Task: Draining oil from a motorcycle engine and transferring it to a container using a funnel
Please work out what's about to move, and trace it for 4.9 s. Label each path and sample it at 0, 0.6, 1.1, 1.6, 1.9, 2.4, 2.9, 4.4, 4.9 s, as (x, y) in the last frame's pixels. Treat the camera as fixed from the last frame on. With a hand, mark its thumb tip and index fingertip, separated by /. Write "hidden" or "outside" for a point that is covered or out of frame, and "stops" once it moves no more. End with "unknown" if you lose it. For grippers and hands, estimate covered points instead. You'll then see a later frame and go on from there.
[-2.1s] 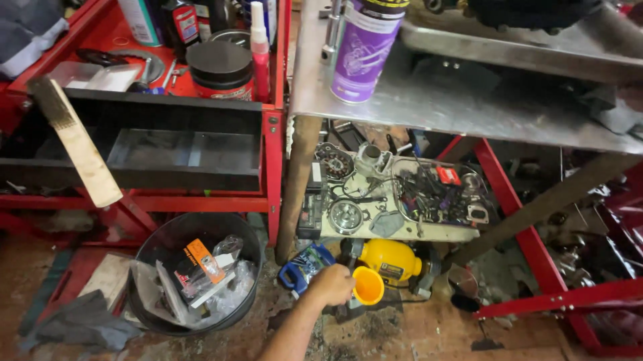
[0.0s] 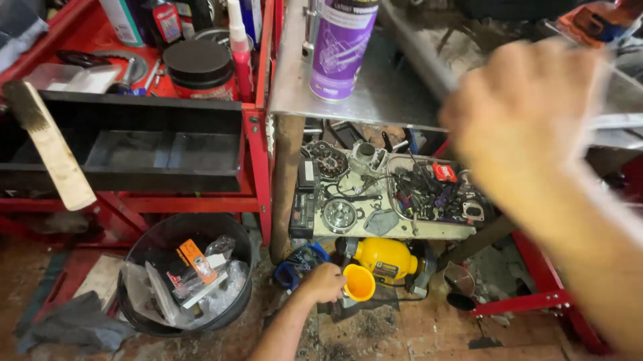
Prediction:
yellow plastic funnel: (359, 283) (358, 286) (357, 311) (350, 315) (351, 313) (340, 316) (324, 327) (377, 336) (410, 353)
metal drain tray: (502, 42) (498, 45) (479, 109) hidden hidden hidden hidden hidden hidden
left hand: (339, 281)/(339, 291) (341, 285)/(341, 294) (337, 311)/(335, 317) (332, 315)/(332, 325) (331, 314)/(332, 324) (323, 319)/(323, 332) (308, 316)/(313, 322) (295, 301)/(307, 310) (311, 334)/(310, 331)
right hand: (480, 81)/(490, 96) (373, 26)/(383, 15) (464, 272)/(486, 259) outside outside/(392, 354) outside/(336, 336) (326, 353)/(322, 330) (388, 353)/(390, 343) unknown

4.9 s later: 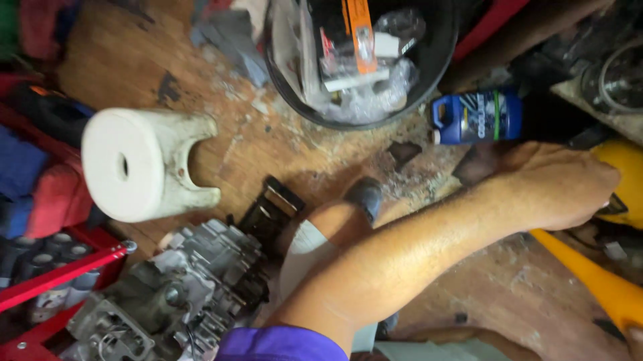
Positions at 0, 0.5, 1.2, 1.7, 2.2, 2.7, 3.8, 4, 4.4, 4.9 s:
yellow plastic funnel: (629, 294) (628, 324) outside outside outside outside outside outside outside outside
dark oil bottle: (563, 219) (563, 219) (563, 219) (578, 214) (569, 210) (576, 220) (555, 217) (543, 209) (544, 196) (550, 199)
left hand: (593, 198)/(588, 192) (409, 15)/(409, 3) (536, 69)/(563, 38) (572, 203)/(587, 188) (571, 197)/(557, 176) (596, 197)/(576, 175) (551, 206)/(533, 182) (538, 184)/(550, 179) (546, 199)/(527, 178) (530, 202)/(542, 196)

